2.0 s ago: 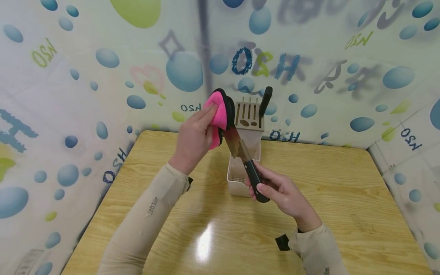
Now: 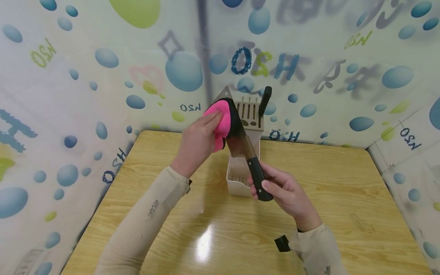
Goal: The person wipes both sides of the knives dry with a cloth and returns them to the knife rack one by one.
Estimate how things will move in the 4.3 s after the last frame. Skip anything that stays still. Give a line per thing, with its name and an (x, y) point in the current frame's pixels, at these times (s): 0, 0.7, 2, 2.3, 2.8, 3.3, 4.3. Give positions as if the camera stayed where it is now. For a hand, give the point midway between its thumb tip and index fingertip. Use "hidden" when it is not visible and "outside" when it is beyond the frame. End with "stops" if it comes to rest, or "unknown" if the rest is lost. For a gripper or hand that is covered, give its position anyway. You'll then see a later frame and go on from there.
black-handled cleaver: (241, 145) (237, 145) (250, 134) (250, 135) (247, 141) (241, 145) (245, 143)
pink and black cloth: (223, 122) (213, 116) (233, 132) (234, 134) (231, 129) (223, 122) (198, 122)
left hand: (214, 120) (206, 112) (225, 136) (228, 136) (228, 132) (219, 123) (192, 112)

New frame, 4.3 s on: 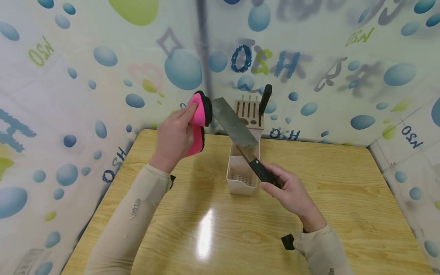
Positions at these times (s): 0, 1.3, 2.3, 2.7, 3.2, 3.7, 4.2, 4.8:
black-handled cleaver: (245, 142) (235, 149) (232, 149) (232, 148) (232, 147) (231, 148) (234, 147) (237, 147)
pink and black cloth: (198, 121) (202, 128) (206, 132) (217, 141) (222, 146) (223, 141) (221, 145) (215, 140)
left hand: (191, 111) (199, 123) (212, 134) (225, 144) (233, 149) (233, 142) (229, 147) (219, 137)
right hand: (256, 174) (253, 175) (249, 175) (248, 175) (247, 174) (247, 175) (249, 174) (252, 174)

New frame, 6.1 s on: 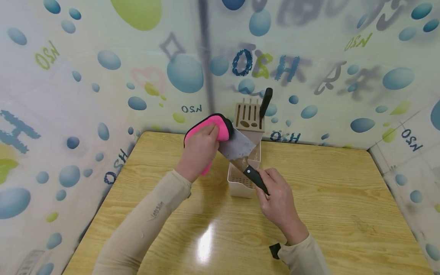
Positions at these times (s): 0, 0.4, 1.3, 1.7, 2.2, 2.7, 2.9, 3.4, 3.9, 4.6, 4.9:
pink and black cloth: (208, 137) (219, 146) (226, 151) (220, 145) (213, 138) (222, 146) (225, 150) (228, 150) (219, 142) (209, 132) (209, 131)
left hand: (213, 133) (226, 142) (235, 145) (225, 139) (217, 134) (227, 141) (231, 146) (234, 147) (224, 137) (211, 126) (212, 126)

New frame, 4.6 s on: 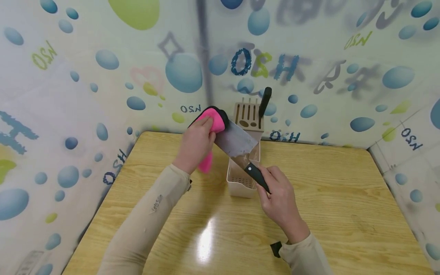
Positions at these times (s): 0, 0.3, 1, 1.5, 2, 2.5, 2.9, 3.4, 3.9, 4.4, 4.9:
pink and black cloth: (208, 131) (208, 131) (220, 144) (228, 151) (221, 144) (209, 136) (204, 131) (204, 127) (213, 130) (226, 137) (232, 143)
left hand: (210, 126) (211, 126) (227, 140) (238, 147) (230, 137) (215, 128) (206, 124) (207, 123) (218, 130) (231, 140) (236, 148)

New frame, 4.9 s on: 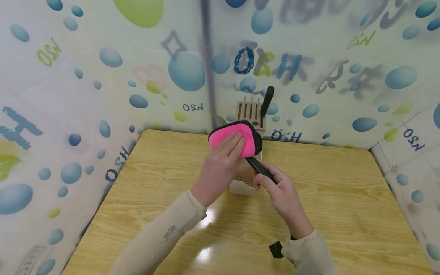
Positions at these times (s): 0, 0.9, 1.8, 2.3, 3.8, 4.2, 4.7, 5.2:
pink and black cloth: (234, 141) (239, 146) (239, 151) (236, 148) (226, 136) (234, 142) (240, 152) (229, 143)
left hand: (239, 146) (244, 153) (242, 159) (237, 155) (226, 140) (235, 150) (243, 158) (229, 147)

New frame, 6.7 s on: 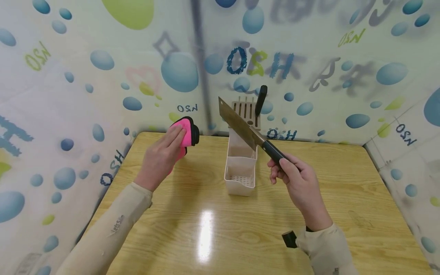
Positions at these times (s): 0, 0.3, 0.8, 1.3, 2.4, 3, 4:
black-handled cleaver: (250, 133) (251, 133) (251, 133) (254, 131) (255, 112) (256, 107) (251, 106)
pink and black cloth: (184, 136) (185, 139) (191, 151) (191, 162) (192, 171) stops
left hand: (181, 140) (182, 143) (191, 154) (200, 161) (217, 158) (226, 152) (227, 153)
right hand: (272, 157) (273, 156) (274, 152) (274, 148) (277, 121) (275, 110) (269, 93)

